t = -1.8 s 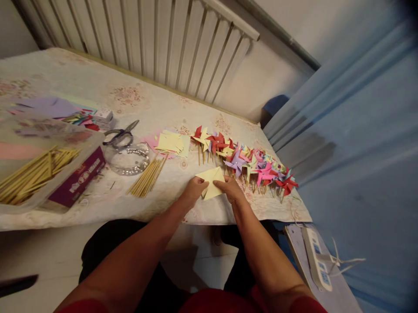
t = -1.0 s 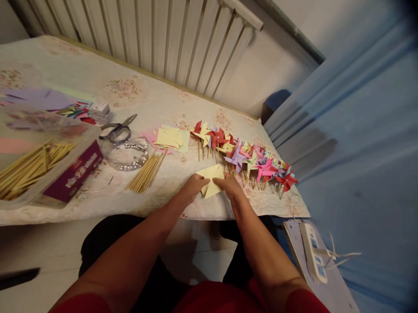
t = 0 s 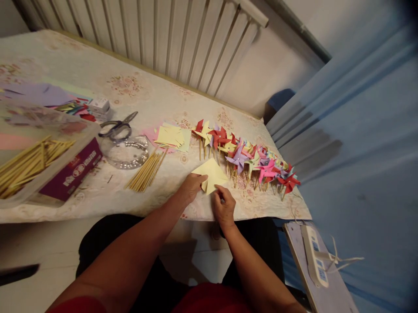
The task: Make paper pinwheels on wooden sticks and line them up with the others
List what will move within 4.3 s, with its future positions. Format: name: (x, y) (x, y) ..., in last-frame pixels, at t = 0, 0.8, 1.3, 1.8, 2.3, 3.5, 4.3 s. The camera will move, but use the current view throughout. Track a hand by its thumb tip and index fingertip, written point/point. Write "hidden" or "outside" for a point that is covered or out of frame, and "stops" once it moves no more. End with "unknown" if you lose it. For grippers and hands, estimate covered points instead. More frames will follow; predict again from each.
left hand: (210, 176)/(209, 178) (210, 178)/(209, 182) (209, 177)/(206, 183) (209, 177)/(206, 182) (210, 178)/(209, 181) (211, 182)/(213, 182) (213, 183)/(212, 185)
right hand: (217, 194)/(214, 187) (214, 180)/(213, 184) (214, 180)/(213, 185) (214, 181)/(213, 186) (213, 182)/(213, 186) (224, 175)/(225, 178) (214, 183)/(212, 178)

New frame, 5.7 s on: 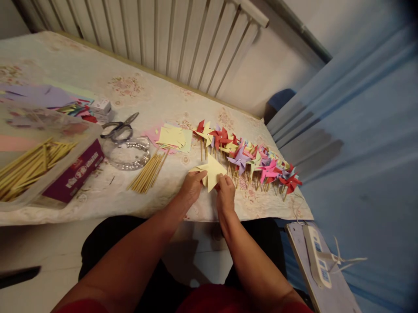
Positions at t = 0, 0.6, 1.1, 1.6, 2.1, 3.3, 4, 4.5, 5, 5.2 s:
pale yellow paper pinwheel: (212, 171) (212, 172) (214, 173) (214, 173) (214, 173) (218, 177) (219, 186) (218, 185) stops
left hand: (211, 172)/(210, 172) (210, 173)/(210, 173) (214, 174)/(212, 178) (214, 175)/(214, 179) (215, 176)/(214, 178) (216, 178)/(218, 176) (215, 187)/(216, 183) (215, 186)/(215, 183) (214, 188)/(216, 185) (215, 188)/(217, 186)
right hand: (220, 176)/(217, 176) (215, 186)/(212, 182) (214, 178)/(213, 183) (214, 177)/(214, 184) (214, 176)/(215, 183) (234, 170)/(231, 176) (234, 167)/(230, 167) (224, 177)/(224, 179) (216, 186)/(215, 183) (215, 187)/(215, 183)

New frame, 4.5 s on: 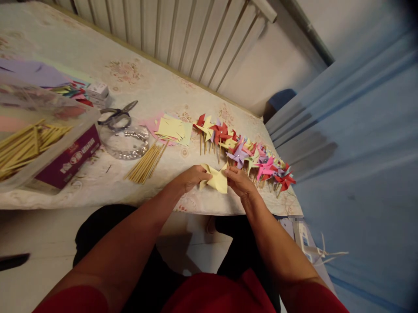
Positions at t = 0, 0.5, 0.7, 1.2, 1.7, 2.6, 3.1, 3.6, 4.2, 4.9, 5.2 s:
pale yellow paper pinwheel: (216, 179) (214, 180) (214, 181) (214, 179) (220, 164) (207, 168) stops
left hand: (214, 180)/(214, 176) (213, 181)/(215, 178) (213, 182)/(216, 179) (213, 177)/(214, 177) (213, 169)/(210, 173) (209, 168)/(207, 168) (207, 166)/(205, 167) (207, 167)/(205, 166) (210, 169)/(206, 172) stops
right hand: (223, 171)/(223, 173) (214, 180)/(213, 177) (213, 180)/(213, 177) (214, 180)/(215, 177) (223, 165)/(225, 160) (208, 169)/(209, 167) (216, 170)/(214, 171) (211, 183)/(208, 176) (211, 173)/(209, 177) stops

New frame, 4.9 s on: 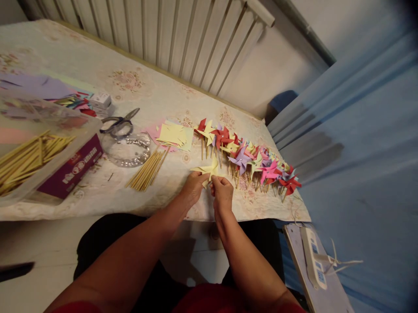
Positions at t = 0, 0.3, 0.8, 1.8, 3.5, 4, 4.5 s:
pale yellow paper pinwheel: (210, 172) (210, 172) (210, 173) (209, 173) hidden hidden (185, 164)
right hand: (213, 176)/(212, 182) (214, 176)/(213, 183) (213, 177)/(212, 183) (222, 175)/(224, 177) unknown

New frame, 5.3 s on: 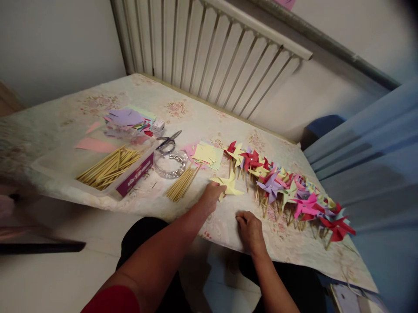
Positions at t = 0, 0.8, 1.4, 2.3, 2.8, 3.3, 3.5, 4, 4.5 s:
right hand: (239, 216)/(235, 217) (237, 215)/(236, 219) (239, 215)/(236, 217) (234, 189)/(232, 190) (233, 188)/(232, 190) (233, 188)/(232, 190) (234, 187)/(233, 189) (234, 187)/(233, 191) (232, 186)/(235, 185)

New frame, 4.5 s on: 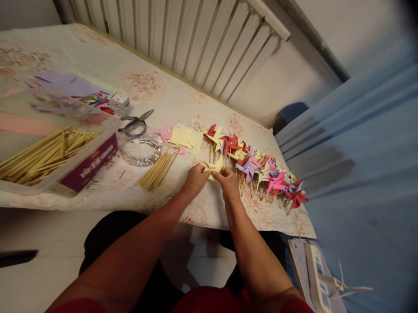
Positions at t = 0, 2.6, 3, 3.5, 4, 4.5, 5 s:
pale yellow paper pinwheel: (214, 170) (197, 167) (196, 161) stops
clear round dish of metal pins: (140, 149) (184, 136) (231, 180) (221, 196) (216, 196) stops
left hand: (211, 172)/(210, 172) (206, 165)/(206, 167) (201, 165)/(197, 167) (199, 161)/(195, 162) stops
right hand: (213, 171)/(215, 170) (197, 154)/(195, 158) (241, 193)/(238, 197) (232, 212)/(230, 217) (226, 215)/(223, 219) stops

